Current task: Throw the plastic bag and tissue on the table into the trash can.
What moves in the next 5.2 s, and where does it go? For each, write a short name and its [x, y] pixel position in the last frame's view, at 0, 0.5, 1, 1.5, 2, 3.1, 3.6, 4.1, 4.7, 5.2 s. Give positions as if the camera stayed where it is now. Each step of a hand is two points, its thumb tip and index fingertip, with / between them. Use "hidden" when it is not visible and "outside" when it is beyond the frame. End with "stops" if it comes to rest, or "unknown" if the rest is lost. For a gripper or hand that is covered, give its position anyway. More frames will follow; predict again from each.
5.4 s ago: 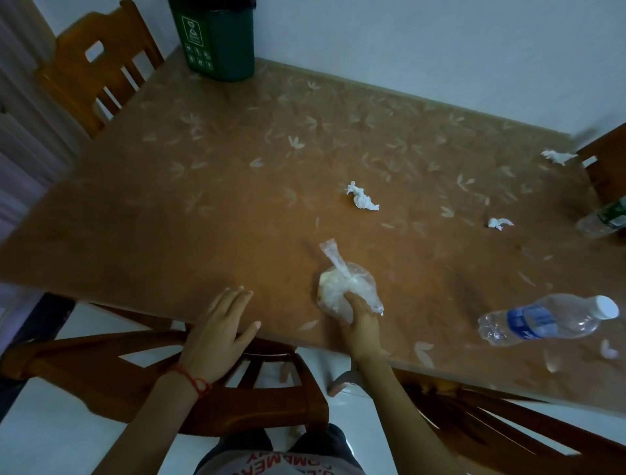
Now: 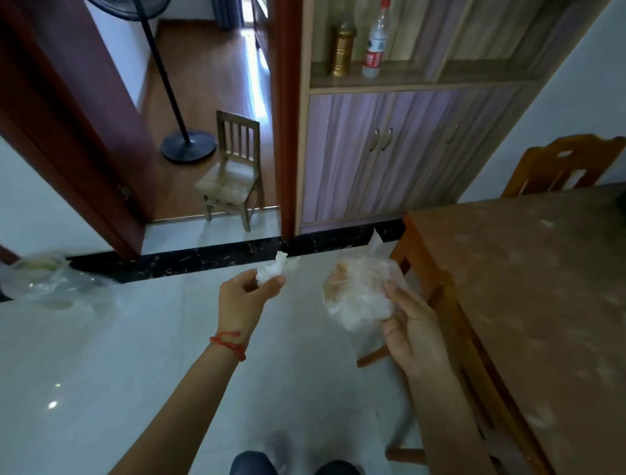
knotted translucent plastic bag: [362, 292] [300, 238] [322, 164] [323, 129] [348, 118] [456, 107] [496, 96] [556, 97] [600, 101] outside
crumpled white tissue: [273, 269] [232, 235] [273, 157] [285, 123] [322, 107] [445, 110] [483, 103] [537, 106] [592, 100] outside
left hand: [281, 278]/[274, 288] [240, 241]/[237, 247] [276, 164]/[276, 158] [288, 126]/[286, 129] [325, 110]/[322, 111] [441, 116]/[444, 109] [479, 107]/[482, 102] [535, 109]/[535, 108] [589, 104]/[591, 100] outside
right hand: [382, 283]/[370, 271] [315, 231]/[311, 227] [331, 150]/[323, 164] [329, 116]/[326, 128] [356, 118]/[352, 113] [462, 100]/[462, 114] [506, 83]/[502, 107] [571, 84]/[562, 106] [616, 94]/[610, 108] outside

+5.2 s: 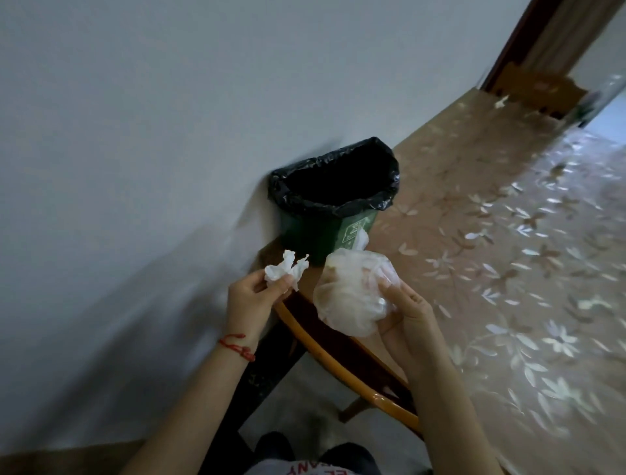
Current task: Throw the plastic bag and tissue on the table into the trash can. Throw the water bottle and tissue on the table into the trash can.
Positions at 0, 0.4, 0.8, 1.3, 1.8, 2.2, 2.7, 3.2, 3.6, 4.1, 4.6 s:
knotted translucent plastic bag: [353, 291] [388, 261] [393, 190] [368, 163] hidden hidden hidden hidden hidden hidden hidden
crumpled white tissue: [287, 268] [320, 253] [316, 242] [317, 239] [320, 237] [326, 221] [339, 157] hidden hidden hidden hidden
left hand: [293, 274]/[292, 272] [325, 258]/[323, 254] [322, 247]/[320, 245] [323, 245]/[321, 241] [325, 241]/[324, 236] [330, 226]/[329, 224] [344, 160]/[342, 162] [334, 204]/[321, 185] [349, 264]/[330, 251] [400, 288]/[380, 263] [458, 341]/[437, 325]
right hand: [378, 282]/[363, 272] [411, 255]/[398, 245] [423, 168]/[400, 168] [378, 147]/[381, 140] [376, 197]/[381, 188] [360, 270]/[366, 254] [364, 274]/[369, 261] [367, 278]/[371, 266] [388, 302]/[397, 284] [439, 321]/[451, 316] [512, 423]/[529, 441]

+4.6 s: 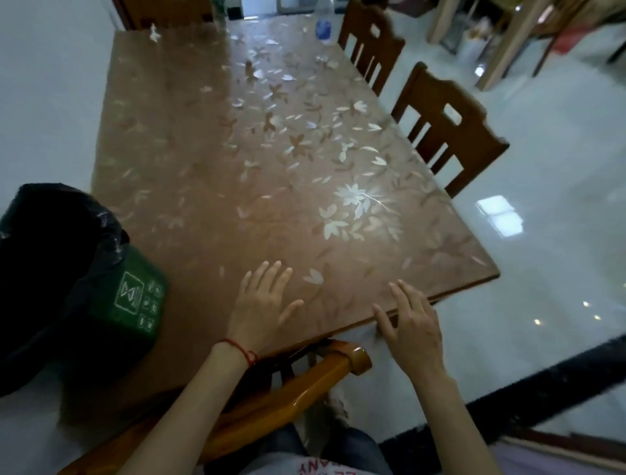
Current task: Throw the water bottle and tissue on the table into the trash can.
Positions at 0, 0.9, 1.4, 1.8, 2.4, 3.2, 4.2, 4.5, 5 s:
left hand: [300, 289]/[282, 284] [595, 371]/[550, 339] outside/[619, 303] outside outside outside outside/[609, 121] [592, 74]/[560, 90] [527, 39]/[502, 56]
right hand: [373, 301]/[389, 291] outside outside outside outside outside outside [625, 71]/[610, 79] [553, 40]/[544, 44]

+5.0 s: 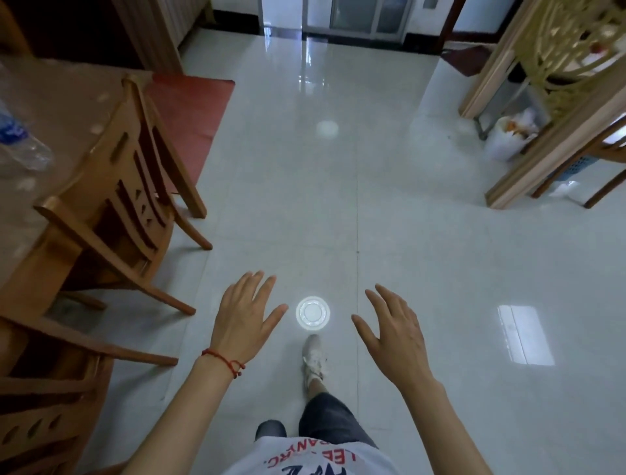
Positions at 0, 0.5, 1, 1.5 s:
left hand: [286, 296]/[268, 289] [281, 169]/[267, 178] [245, 98]/[236, 116] [215, 72]/[206, 93]
right hand: [356, 314]/[367, 296] [334, 172]/[343, 168] [293, 100]/[304, 102] [254, 64]/[259, 69]

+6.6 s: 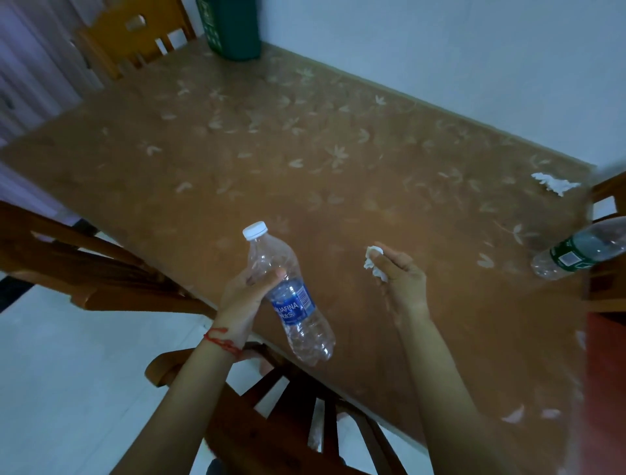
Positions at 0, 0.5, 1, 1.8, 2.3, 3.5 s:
clear water bottle with blue label: hidden [135, 311] outside outside outside outside

